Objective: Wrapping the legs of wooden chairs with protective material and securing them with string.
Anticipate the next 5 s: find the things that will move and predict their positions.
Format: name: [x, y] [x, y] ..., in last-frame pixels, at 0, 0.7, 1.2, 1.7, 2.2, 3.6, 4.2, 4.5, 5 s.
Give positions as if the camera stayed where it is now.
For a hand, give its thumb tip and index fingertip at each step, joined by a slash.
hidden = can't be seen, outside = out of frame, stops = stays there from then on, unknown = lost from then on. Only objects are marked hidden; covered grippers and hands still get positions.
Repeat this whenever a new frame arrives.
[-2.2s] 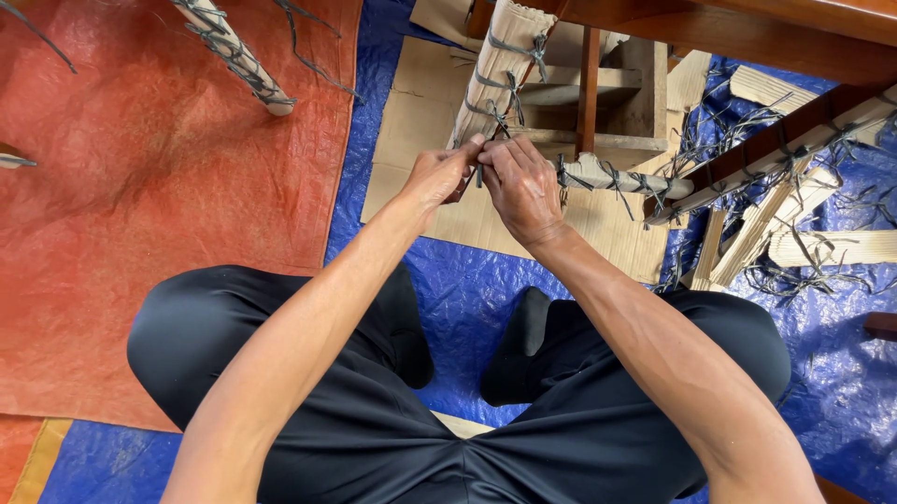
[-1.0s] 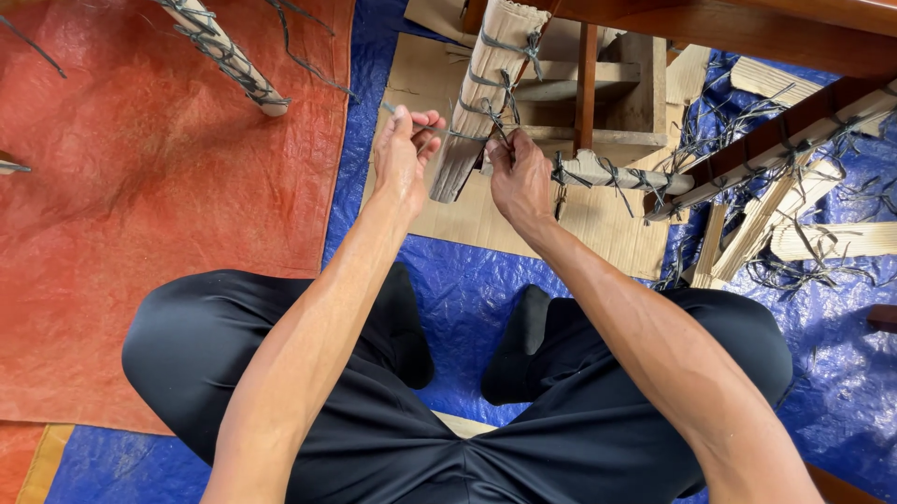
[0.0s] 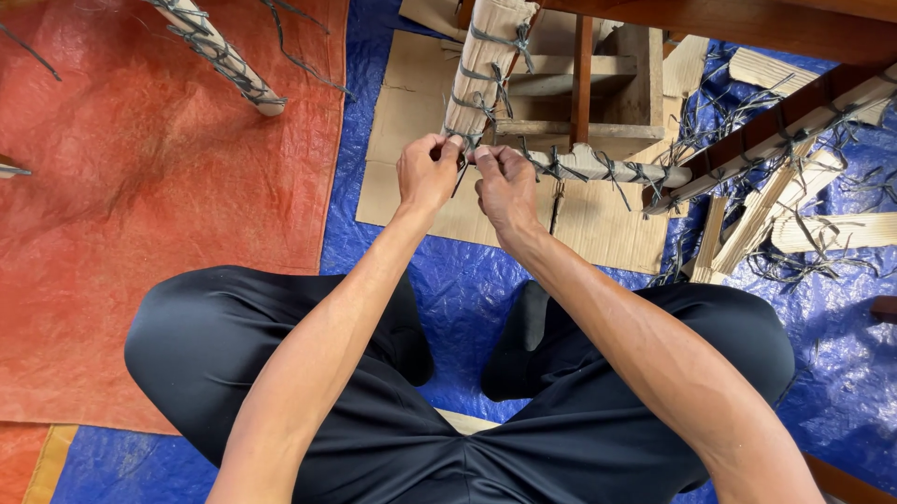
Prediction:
right hand: [480, 147]/[471, 161] [468, 154]/[470, 150] [479, 148]/[482, 143] [468, 164]/[490, 150] [460, 159]/[472, 156] [458, 152]/[465, 148] [472, 149]/[477, 152] [470, 142]/[476, 146] [463, 146]/[472, 142]

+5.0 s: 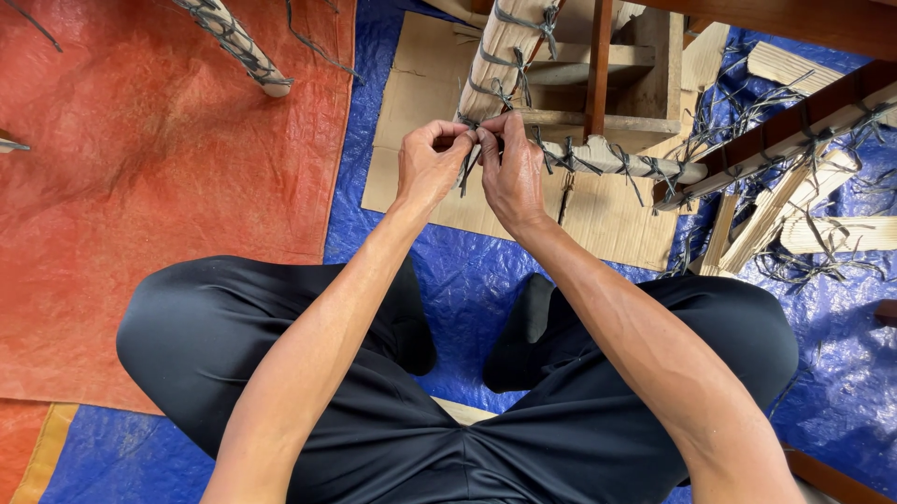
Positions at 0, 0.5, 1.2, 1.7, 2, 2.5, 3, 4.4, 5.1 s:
grey plastic string: [472, 126] [472, 132] [474, 127] [498, 152] [485, 121] stops
short grey plastic string: hidden hidden hidden hidden hidden hidden hidden [494, 269] [467, 260]
left hand: [471, 133]/[468, 132] [456, 122]/[465, 131] [466, 133]/[459, 132] [451, 139]/[444, 136] [420, 201]/[413, 195] [430, 249]/[424, 240] [429, 250]/[425, 243] [473, 256]/[474, 256] [463, 246]/[462, 237]
right hand: [479, 132]/[488, 128] [471, 148]/[476, 126] [481, 124]/[482, 134] [518, 188]/[530, 188] [547, 284]/[555, 276] [604, 286]/[616, 278] [597, 267]/[622, 257] [444, 341]/[450, 302] [470, 288]/[466, 283]

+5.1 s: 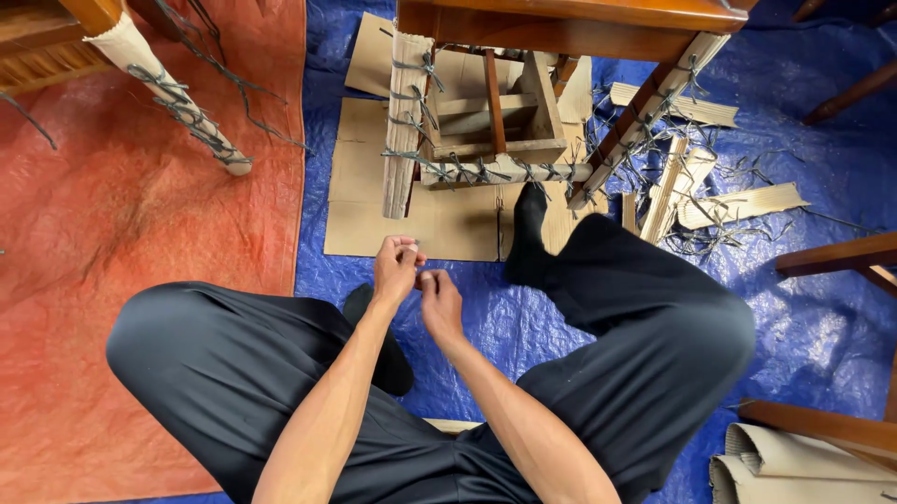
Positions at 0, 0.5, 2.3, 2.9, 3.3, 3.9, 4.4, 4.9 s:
short grey plastic string: [418, 255] [450, 247] [399, 159] [384, 164] [384, 173] [377, 162] [379, 165] [398, 167]
left hand: [412, 245]/[411, 240] [427, 266]/[422, 263] [378, 133]/[378, 146] [366, 152]/[362, 163] [372, 172]/[370, 176] [391, 173]/[383, 178] [359, 203]/[365, 195] [388, 157]/[386, 156]
right hand: [423, 274]/[420, 274] [442, 247]/[429, 250] [434, 140]/[435, 122] [404, 171]/[403, 167] [397, 169]/[394, 159] [393, 168]/[382, 149] [393, 157]/[386, 154] [396, 168]/[392, 157]

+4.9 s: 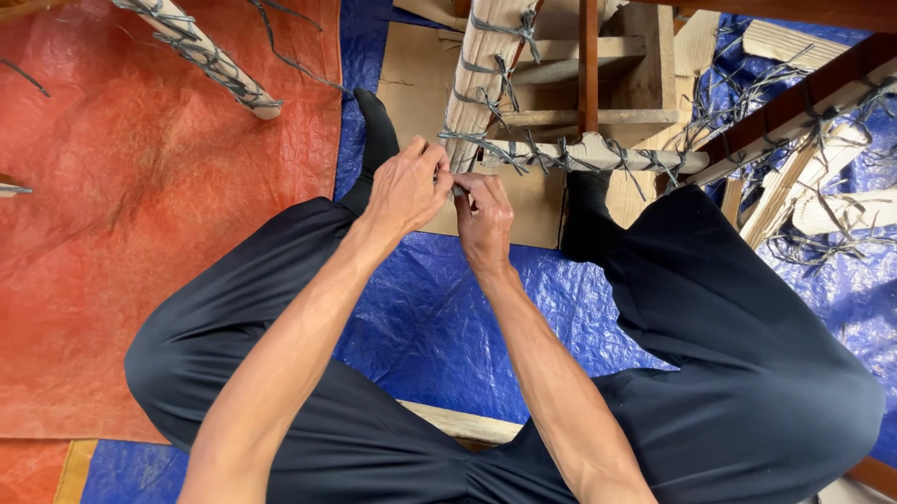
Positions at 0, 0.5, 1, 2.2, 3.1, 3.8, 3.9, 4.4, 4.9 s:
short grey plastic string: [457, 186] [461, 183] [461, 157] [457, 160] [458, 173] [457, 166] stops
left hand: [445, 171]/[442, 167] [456, 168]/[450, 184] [419, 146]/[429, 150] [416, 145]/[427, 152] [451, 159]/[454, 172] [450, 166]/[441, 165] [450, 167]/[440, 166] [450, 169]/[450, 162] [445, 170]/[448, 163]
right hand: [454, 188]/[450, 176] [457, 185]/[467, 182] [506, 165]/[505, 170] [483, 159]/[474, 173] [452, 182]/[442, 193] [460, 170]/[455, 177] [460, 171]/[455, 175] [460, 172]/[455, 173] [465, 173]/[475, 170]

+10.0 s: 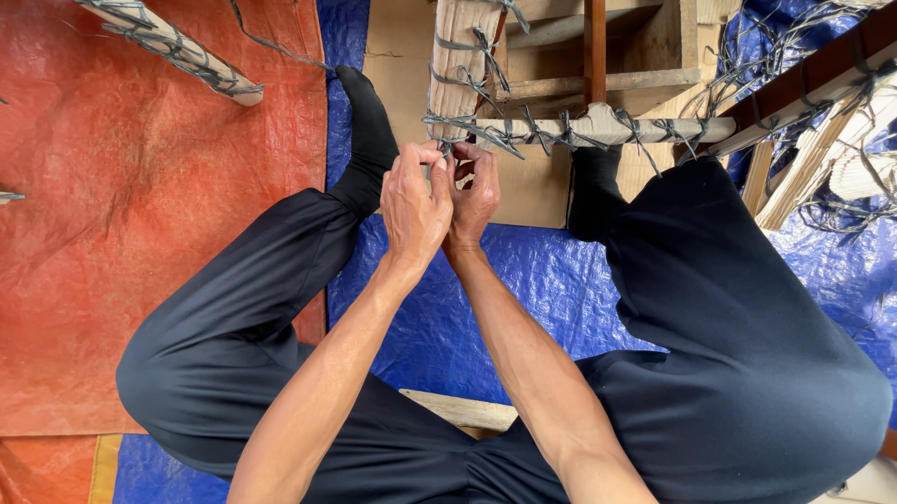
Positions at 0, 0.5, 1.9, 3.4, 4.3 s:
left hand: [440, 163]/[431, 161] [444, 158]/[437, 152] [430, 146]/[422, 142] [425, 138]/[419, 133] [403, 172]/[397, 167]
right hand: [441, 157]/[458, 148] [443, 158]/[455, 148] [443, 155]/[452, 151] [437, 154]/[445, 149] [466, 203]/[466, 210]

